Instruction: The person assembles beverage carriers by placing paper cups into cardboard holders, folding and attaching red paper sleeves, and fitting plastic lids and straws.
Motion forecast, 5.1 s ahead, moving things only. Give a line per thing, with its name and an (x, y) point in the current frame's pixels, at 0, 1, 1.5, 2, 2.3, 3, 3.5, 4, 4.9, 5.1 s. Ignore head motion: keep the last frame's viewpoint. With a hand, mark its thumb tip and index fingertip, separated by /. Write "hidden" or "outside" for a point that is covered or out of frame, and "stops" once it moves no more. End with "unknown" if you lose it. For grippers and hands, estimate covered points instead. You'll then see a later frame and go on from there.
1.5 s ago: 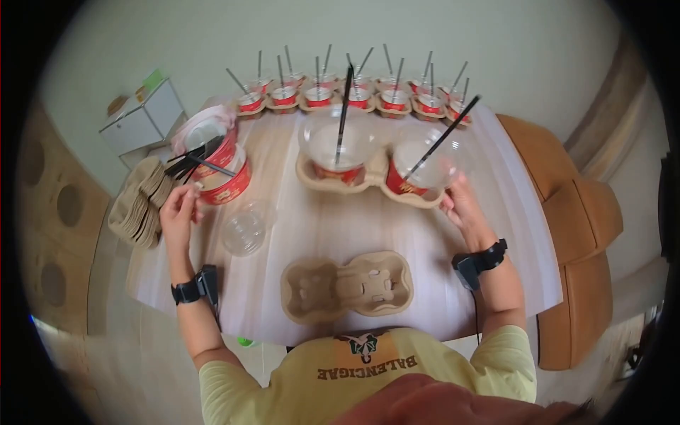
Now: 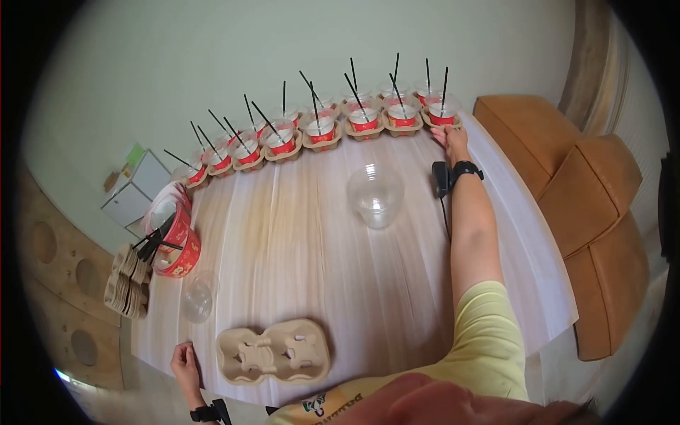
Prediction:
clear plastic cup: (376, 198) (376, 198) (376, 198) (374, 196) (362, 194) (277, 260) (263, 259) (280, 243) (356, 193) (349, 193)
clear plastic cup: hidden hidden hidden hidden hidden hidden hidden (202, 255) (217, 271) (225, 277)
clear plastic cup: hidden hidden hidden hidden hidden hidden hidden (190, 253) (208, 265) (216, 269)
left hand: (187, 347)/(190, 347) (192, 349)/(191, 346) (199, 321)/(185, 296) (200, 312)/(194, 286) (204, 321)/(196, 293) (232, 283)/(234, 271) (226, 285)/(225, 279) (194, 274)/(193, 270) (206, 276)/(203, 271) (217, 281)/(215, 276)
right hand: (445, 125)/(448, 119) (460, 126)/(457, 128) (420, 188)/(413, 178) (359, 224)/(391, 163) (347, 219)/(379, 162) (257, 284)/(254, 229) (246, 289)/(241, 229) (267, 276)/(263, 215) (355, 211)/(377, 150) (352, 199)/(370, 134)

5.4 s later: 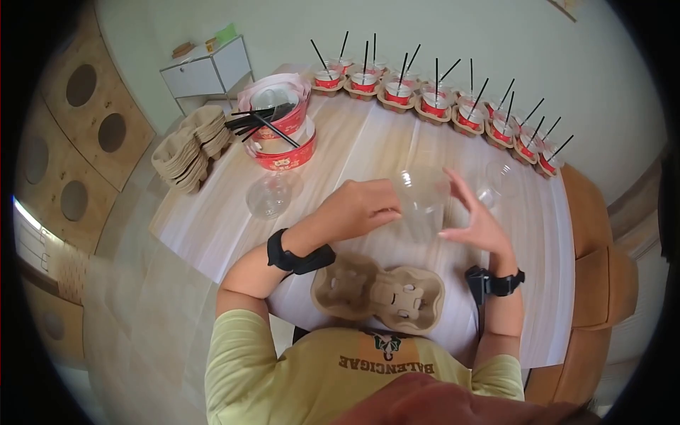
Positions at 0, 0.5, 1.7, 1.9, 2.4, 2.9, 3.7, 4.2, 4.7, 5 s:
clear plastic cup: (422, 205) (421, 217) (475, 258) (469, 244) (443, 204) (471, 228) (491, 254) (487, 254) (483, 254) (483, 248)
clear plastic cup: (422, 192) (422, 206) (348, 259) (342, 209) (356, 184) stops
brown cardboard two-cup holder: (377, 292) (377, 292) (377, 292) (377, 292) (377, 292) (379, 292) (387, 262) (384, 281) (382, 282) (382, 290)
brown cardboard two-cup holder: hidden hidden hidden hidden hidden (379, 297) (386, 264) (385, 282) (385, 282) (383, 291)
left hand: (395, 218)/(394, 209) (396, 233)/(401, 228) (308, 285)/(317, 281) (315, 237)/(321, 233) (339, 203)/(345, 194) (336, 280)/(347, 259) (338, 257)/(339, 254) (336, 264)/(339, 251) (341, 270)/(339, 252) (338, 273)/(340, 256)
right hand: (441, 234)/(452, 166) (426, 241)/(435, 167) (476, 283)/(504, 218) (472, 264)/(498, 205) (439, 223)/(459, 179) (470, 252)/(495, 201) (490, 273)/(514, 224) (488, 271)/(512, 224) (497, 286)/(524, 226) (533, 282)/(552, 230)

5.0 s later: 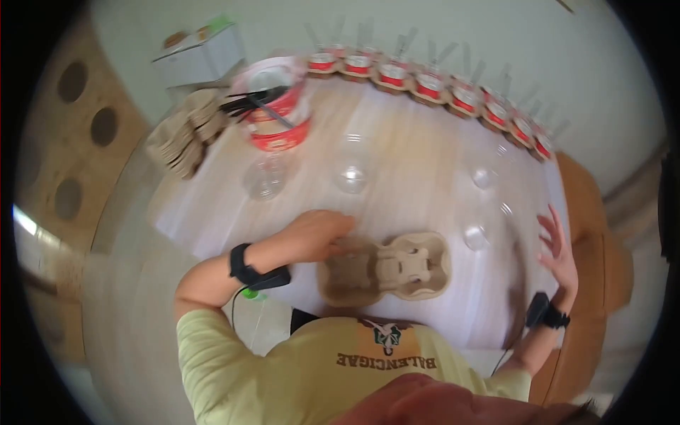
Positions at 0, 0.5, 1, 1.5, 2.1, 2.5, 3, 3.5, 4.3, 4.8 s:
clear plastic cup: (488, 225) (488, 225) (488, 225) (488, 225) (488, 225) (488, 225) (488, 225) (488, 225) (488, 225) (501, 207)
clear plastic cup: (353, 164) (353, 164) (353, 164) (353, 164) (353, 164) (353, 164) (338, 159) (368, 133) stops
brown cardboard two-cup holder: (384, 270) (373, 273) (369, 276) (369, 283) (379, 265) (450, 115) (399, 148) (393, 161) (392, 155) (392, 155)
brown cardboard two-cup holder: (384, 272) (373, 276) (374, 278) (374, 282) (389, 264) (376, 250) stops
left hand: (339, 252)/(341, 234) (330, 250)/(327, 234) (327, 246)/(333, 234) (324, 248)/(335, 239) (336, 232)/(336, 209) (325, 173)/(329, 137) (325, 179)/(326, 173) (355, 150)/(358, 144) (355, 160)/(366, 129) (323, 173)/(335, 155)
right hand: (535, 258)/(551, 208) (438, 270)/(440, 255) (432, 258)/(442, 248) (434, 260)/(446, 253) (456, 239)/(457, 235) (502, 137)/(498, 135) (442, 149)/(442, 146) (435, 163)/(431, 160) (516, 216)/(508, 184) (515, 209)/(511, 190)

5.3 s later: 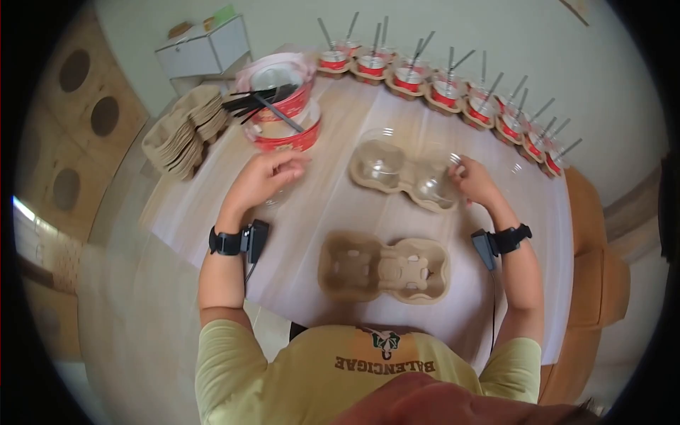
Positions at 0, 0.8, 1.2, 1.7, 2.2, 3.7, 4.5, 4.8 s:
pair of black straws: hidden hidden hidden (253, 92) (237, 83) (496, 123) (349, 203) (345, 215)
left hand: (298, 175)/(304, 161) (232, 124)/(225, 117) (237, 110)/(236, 104) (241, 100)/(239, 97) (213, 79)/(213, 74) (286, 103)/(294, 95) (288, 189)/(289, 188) (287, 194)/(287, 195)
right hand: (456, 175)/(453, 170) (469, 162)/(459, 156) (473, 166)/(459, 161) (464, 168)/(452, 164) stops

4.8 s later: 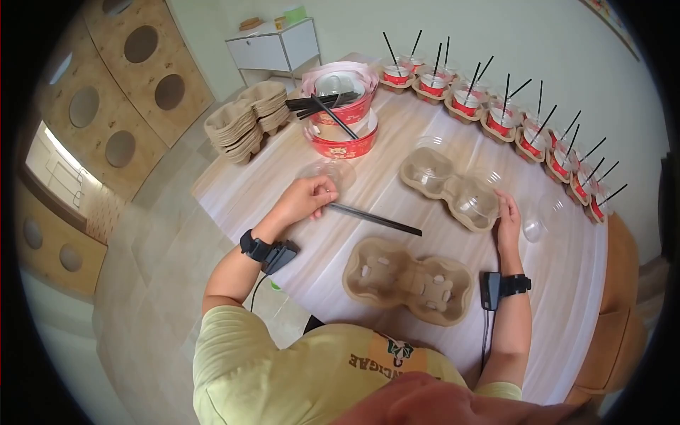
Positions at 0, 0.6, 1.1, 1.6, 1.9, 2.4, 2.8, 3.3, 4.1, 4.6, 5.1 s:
clear plastic dome lid: (327, 176) (332, 177) (342, 174) (341, 165) (359, 181) (354, 175) stops
red paper sleeve with white back: hidden hidden hidden hidden hidden (349, 145) (348, 142) (459, 199) (490, 182) (509, 200) (481, 197)
red paper sleeve with white back: hidden hidden hidden hidden hidden hidden hidden (443, 199) (455, 190) (366, 140) (325, 156)
left hand: (332, 194)/(332, 194) (326, 190)/(331, 167) (329, 191)/(333, 176) (330, 171)/(328, 167) (345, 194)/(347, 181) (320, 146)/(320, 141) (318, 143)/(319, 140) (406, 197)/(402, 189) (397, 207)/(397, 203) (352, 164)/(346, 152) (412, 194)/(420, 152)
right hand: (502, 196)/(495, 191) (504, 197)/(495, 191) (502, 198)/(493, 193) (503, 195)/(496, 190) (511, 194)/(505, 187) (494, 200)/(491, 194) (497, 202)/(496, 193) (508, 209)/(531, 170) (496, 191)/(496, 174) (555, 198)/(551, 177) (534, 193)/(521, 151)

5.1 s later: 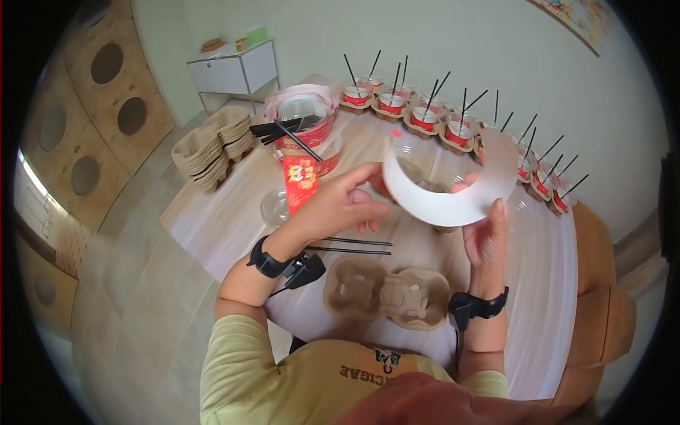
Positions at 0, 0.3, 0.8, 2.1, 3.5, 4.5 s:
red paper sleeve with white back: (448, 208) (441, 218) (409, 230) (411, 243) (532, 287) (525, 260)
red paper sleeve with white back: (300, 178) (300, 178) (300, 178) (300, 178) (302, 187) (391, 196)
left hand: (385, 213)/(389, 173) (391, 200)/(398, 180) (376, 203)/(387, 202) (378, 244)/(386, 232) (298, 185)/(294, 150) (377, 208)/(392, 201)
right hand: (499, 200)/(482, 162) (484, 215)/(466, 162) (432, 261)/(422, 220) (458, 219)/(443, 197) (539, 278)/(540, 271) (471, 277)/(471, 249)

